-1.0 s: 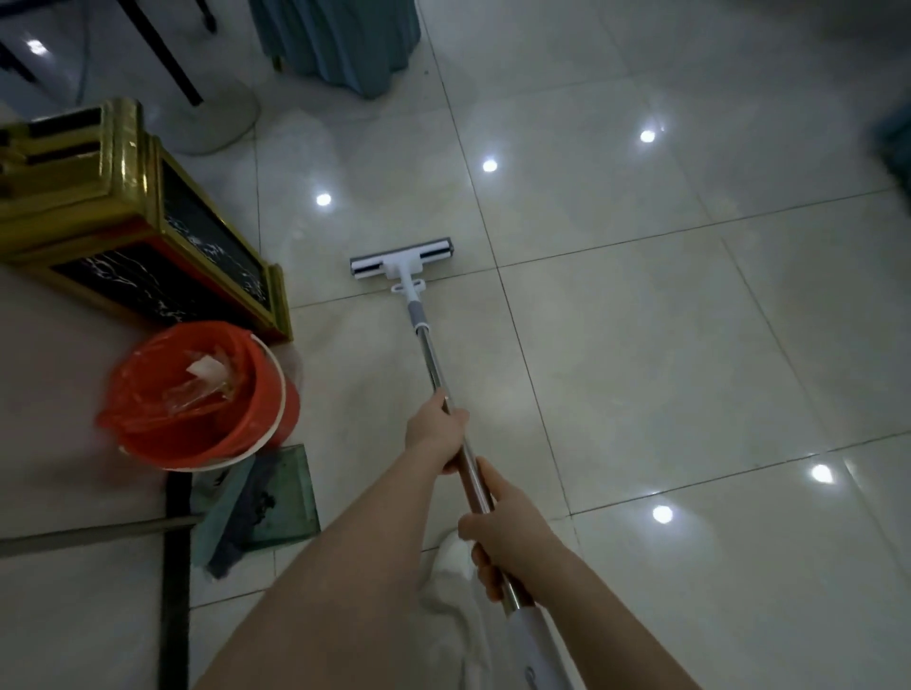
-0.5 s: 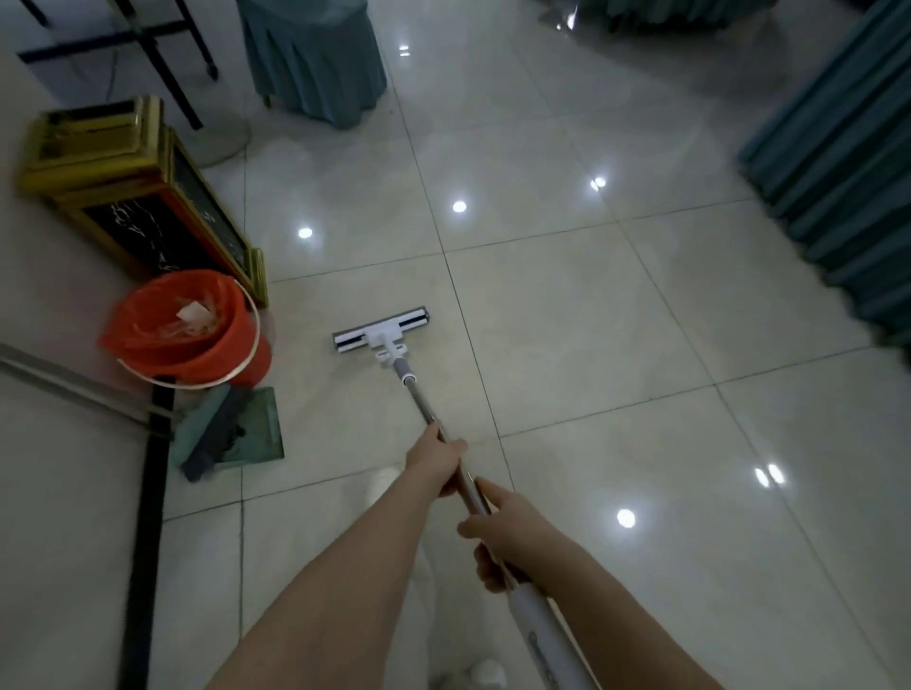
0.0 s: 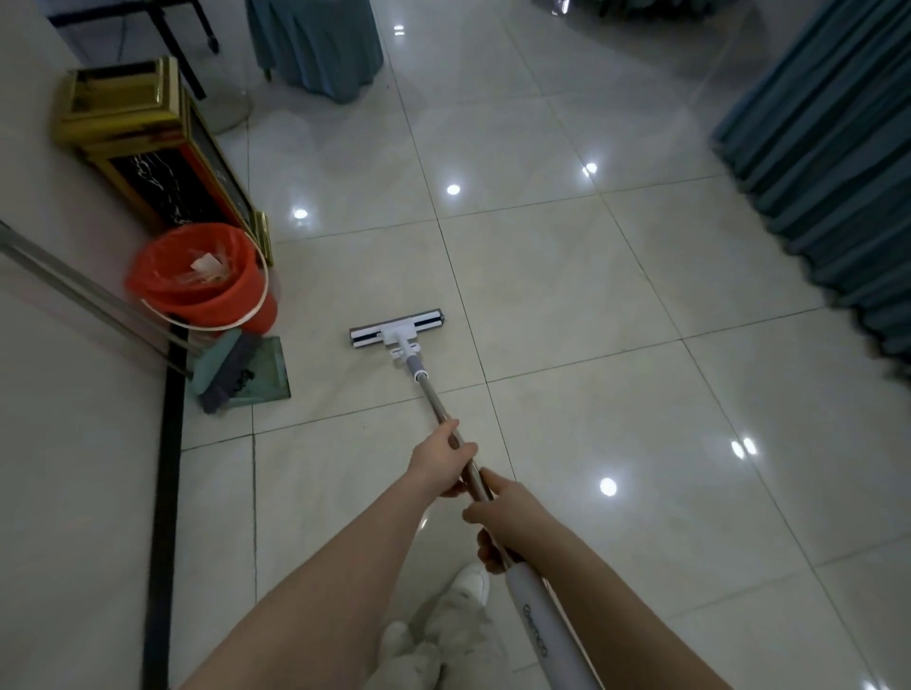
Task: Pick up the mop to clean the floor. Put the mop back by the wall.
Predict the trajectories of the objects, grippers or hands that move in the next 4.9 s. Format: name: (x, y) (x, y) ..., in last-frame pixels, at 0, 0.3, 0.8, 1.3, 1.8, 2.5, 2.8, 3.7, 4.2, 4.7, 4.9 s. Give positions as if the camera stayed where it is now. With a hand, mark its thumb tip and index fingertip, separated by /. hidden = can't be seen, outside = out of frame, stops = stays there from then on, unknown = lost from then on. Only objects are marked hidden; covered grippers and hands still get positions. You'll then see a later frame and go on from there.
white mop with steel pole: (443, 420) (428, 511) (373, 613) outside outside outside (173, 669) outside outside outside outside
left hand: (471, 444)/(458, 419) (438, 520)/(429, 482) (339, 645)/(349, 582) outside outside unknown
right hand: (475, 511)/(468, 473) (439, 600)/(435, 581) (366, 674)/(365, 656) outside outside outside (268, 388)/(249, 127) outside outside outside outside

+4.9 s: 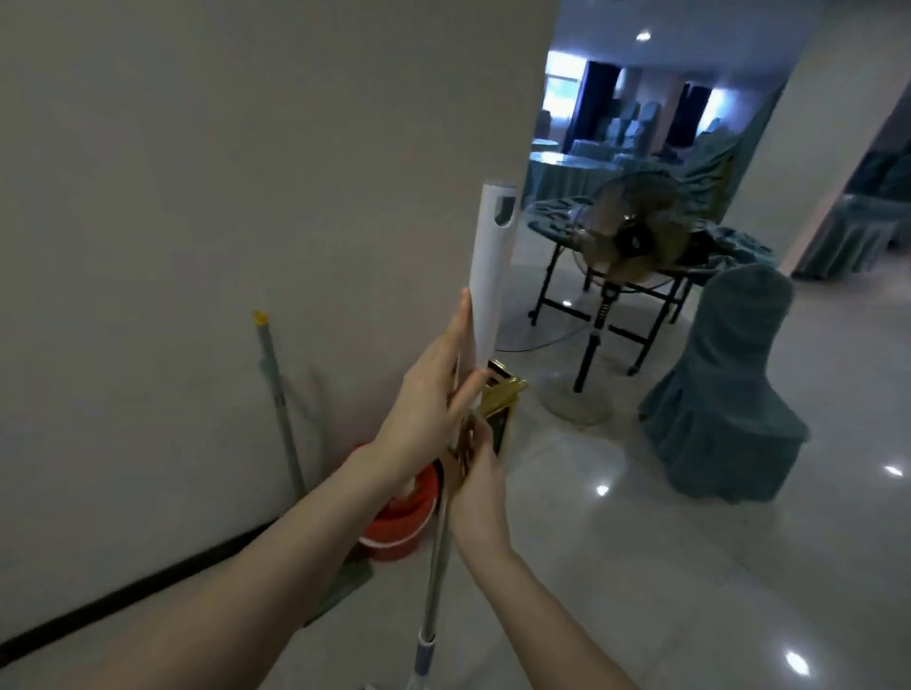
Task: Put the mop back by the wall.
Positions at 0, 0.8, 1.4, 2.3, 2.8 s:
white mop with steel pole: (447, 477) outside outside outside (17, 339)
left hand: (485, 364)/(460, 285) outside outside outside outside
right hand: (450, 439)/(462, 406) outside/(10, 358) outside outside/(7, 282) (7, 321)/(26, 291)

